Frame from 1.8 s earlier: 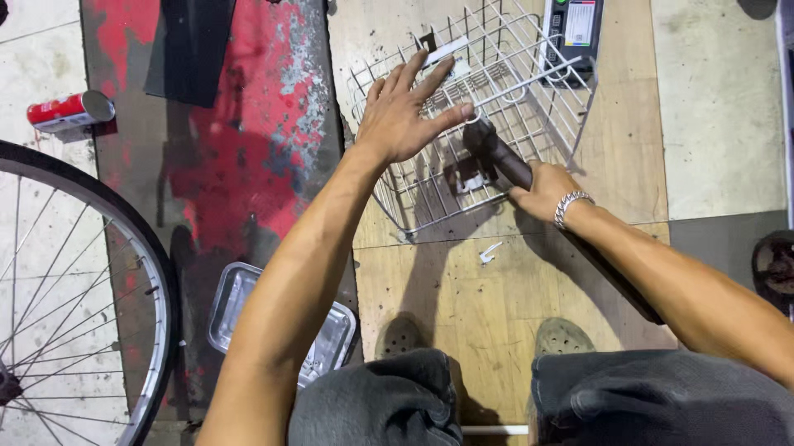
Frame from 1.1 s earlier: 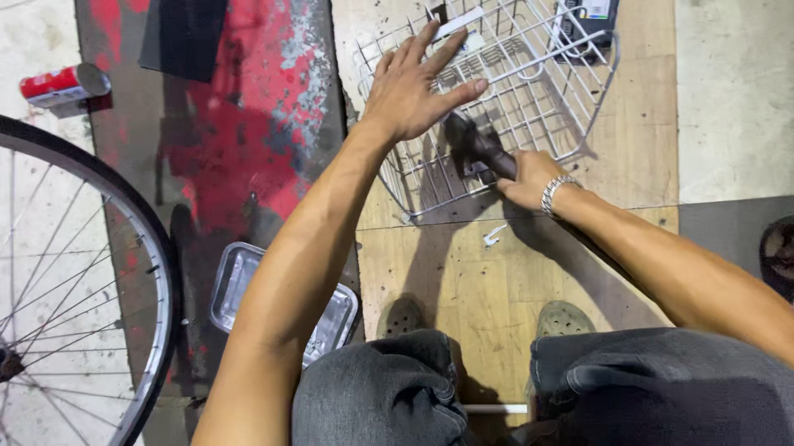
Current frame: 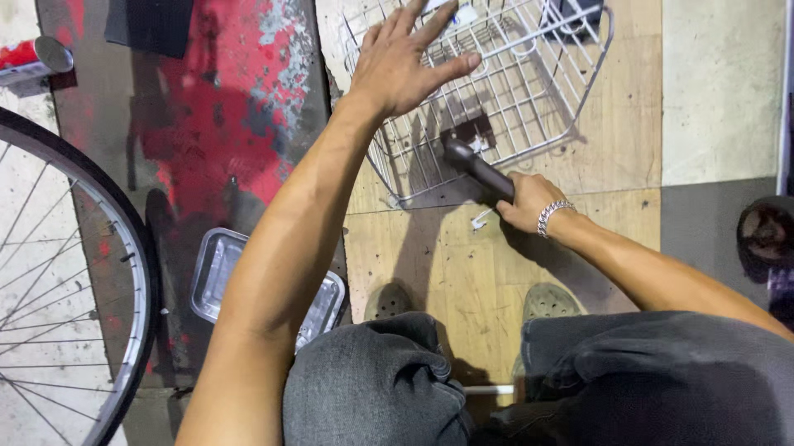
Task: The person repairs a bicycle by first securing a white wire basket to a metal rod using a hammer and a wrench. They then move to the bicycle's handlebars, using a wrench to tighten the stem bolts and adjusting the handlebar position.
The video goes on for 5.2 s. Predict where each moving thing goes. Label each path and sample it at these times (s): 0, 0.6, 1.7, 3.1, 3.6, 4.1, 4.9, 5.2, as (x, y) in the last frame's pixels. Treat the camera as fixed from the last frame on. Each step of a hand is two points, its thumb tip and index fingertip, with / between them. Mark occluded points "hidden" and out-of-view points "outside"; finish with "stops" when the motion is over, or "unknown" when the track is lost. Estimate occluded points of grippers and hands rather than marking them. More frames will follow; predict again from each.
white wire basket: (471, 81) (479, 75) (482, 85) outside (452, 84) (461, 95) stops
heavy hammer: (481, 171) (513, 178) (553, 200) (561, 216) (565, 219) (536, 186) (511, 148) (525, 156)
left hand: (473, 62)/outside (475, 66)/outside (473, 81)/(452, 16) (403, 109)/(396, 73) (410, 195)/(428, 157) (445, 174)/(420, 139) (444, 169)/(421, 129) (446, 178)/(422, 140)
right hand: (498, 201)/(506, 187) (527, 219)/(533, 200) (557, 232)/(568, 220) (562, 250)/(591, 233) (567, 255)/(597, 247) (547, 238)/(567, 199) (521, 188)/(529, 139) (531, 198)/(543, 155)

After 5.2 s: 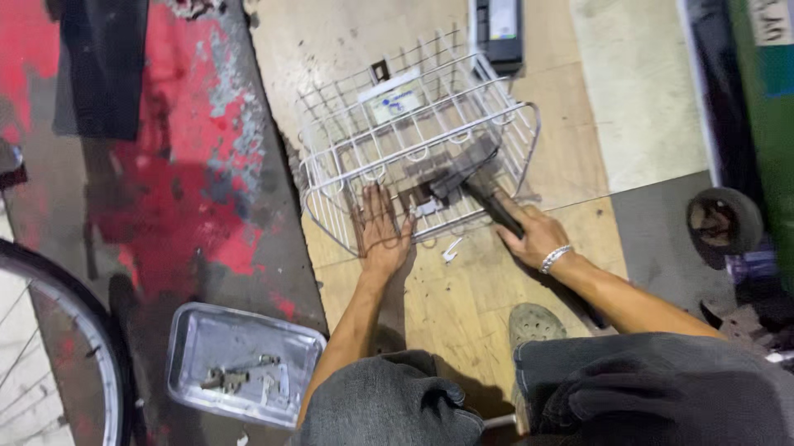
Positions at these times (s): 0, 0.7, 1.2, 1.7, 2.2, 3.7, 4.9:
white wire basket: (413, 146) (421, 139) (425, 133) (426, 131) (422, 135) (343, 99) (338, 122)
heavy hammer: (484, 192) (502, 225) (477, 232) (452, 238) (517, 268) (517, 269) hidden
left hand: (413, 222)/(385, 190) (407, 216)/(383, 188) (392, 210)/(383, 185) (390, 206)/(384, 183) (416, 251)/(394, 199) (356, 218)/(335, 169) unknown
right hand: (497, 230)/(500, 189) (523, 263)/(520, 222) (510, 267)/(495, 232) (487, 269)/(467, 233) (531, 319)/(555, 277) (520, 310)/(536, 284) unknown

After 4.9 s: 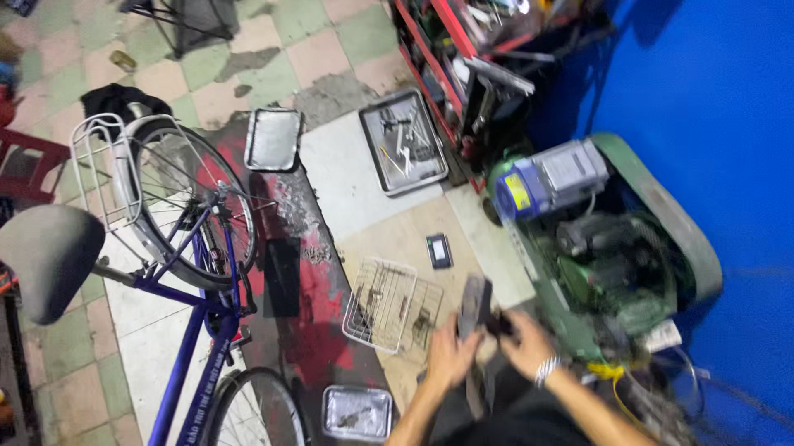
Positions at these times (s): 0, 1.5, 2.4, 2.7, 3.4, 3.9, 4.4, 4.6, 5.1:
heavy hammer: (474, 316) (559, 88) hidden hidden hidden hidden hidden hidden hidden
left hand: (479, 339)/(459, 322) (517, 207)/(504, 200) (472, 214)/(456, 218) (442, 295)/(426, 295) outside outside outside outside (408, 433)/(402, 432)
right hand: (502, 338)/(505, 310) (562, 66)/(559, 72) (496, 114)/(496, 125) (448, 265)/(443, 267) outside outside outside outside (467, 349)/(464, 346)

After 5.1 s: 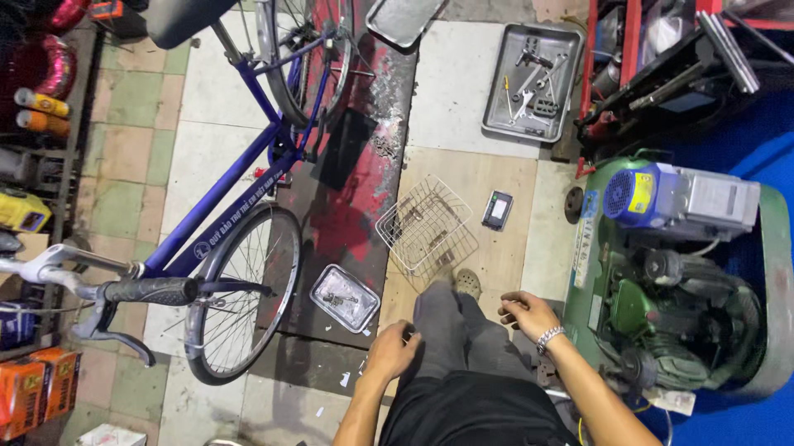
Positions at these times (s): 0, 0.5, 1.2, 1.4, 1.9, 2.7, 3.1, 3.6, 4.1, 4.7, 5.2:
large black adjustable wrench: hidden hidden hidden hidden hidden hidden outside (471, 152) (422, 179) (362, 190) (371, 248)
left hand: (418, 337)/(409, 332) (497, 254)/(488, 241) (758, 56)/(758, 50) outside unknown
right hand: (506, 302)/(502, 299) (557, 269)/(550, 266) (691, 95)/(685, 92) outside unknown

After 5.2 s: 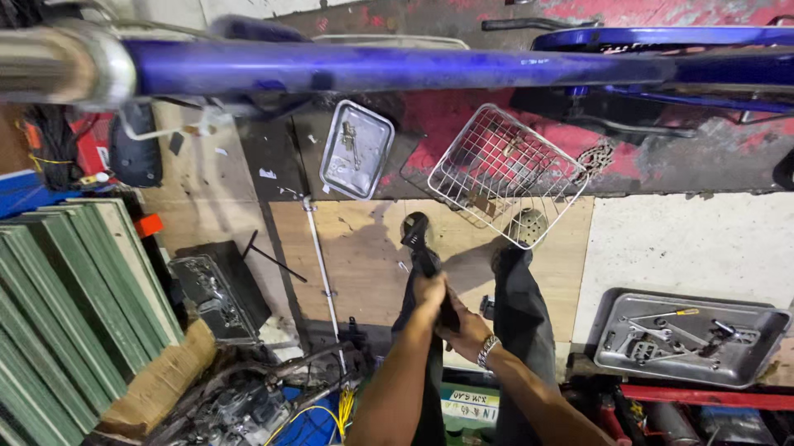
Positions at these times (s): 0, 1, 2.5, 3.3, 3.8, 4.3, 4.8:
large black adjustable wrench: (431, 270) (420, 209) stops
left hand: (446, 273)/(440, 278) (421, 277)/(422, 277) (188, 200)/(197, 195) outside unknown
right hand: (440, 333)/(450, 293) (446, 351)/(451, 331) (283, 356)/(298, 332) outside outside unknown

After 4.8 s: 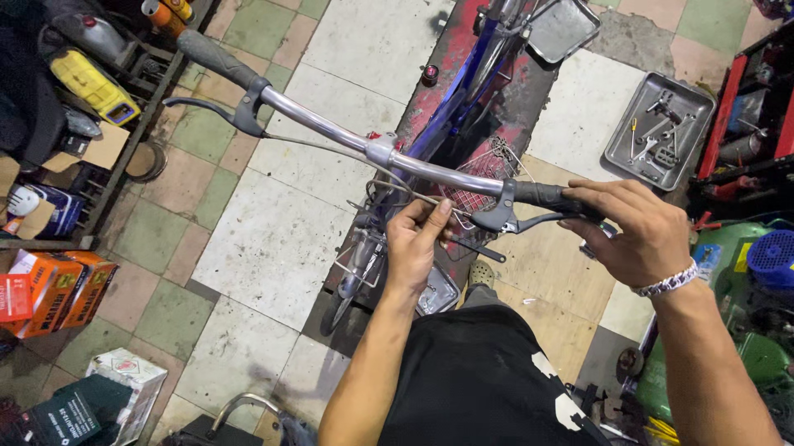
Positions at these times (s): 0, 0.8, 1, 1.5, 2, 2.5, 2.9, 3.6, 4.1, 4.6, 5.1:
left hand: (447, 203)/(451, 211) (451, 228)/(459, 230) (416, 259)/(421, 259) (476, 270)/(482, 274) (582, 249)/(580, 253) (640, 216)/(638, 219) (727, 123)/(721, 132) outside outside (781, 33)/(784, 39) outside
right hand: (565, 225)/(570, 190) (591, 242)/(603, 203) (610, 230)/(617, 209) (567, 256)/(565, 250) (623, 260)/(616, 250) (724, 242)/(712, 227) (791, 142)/(782, 133) outside outside outside outside

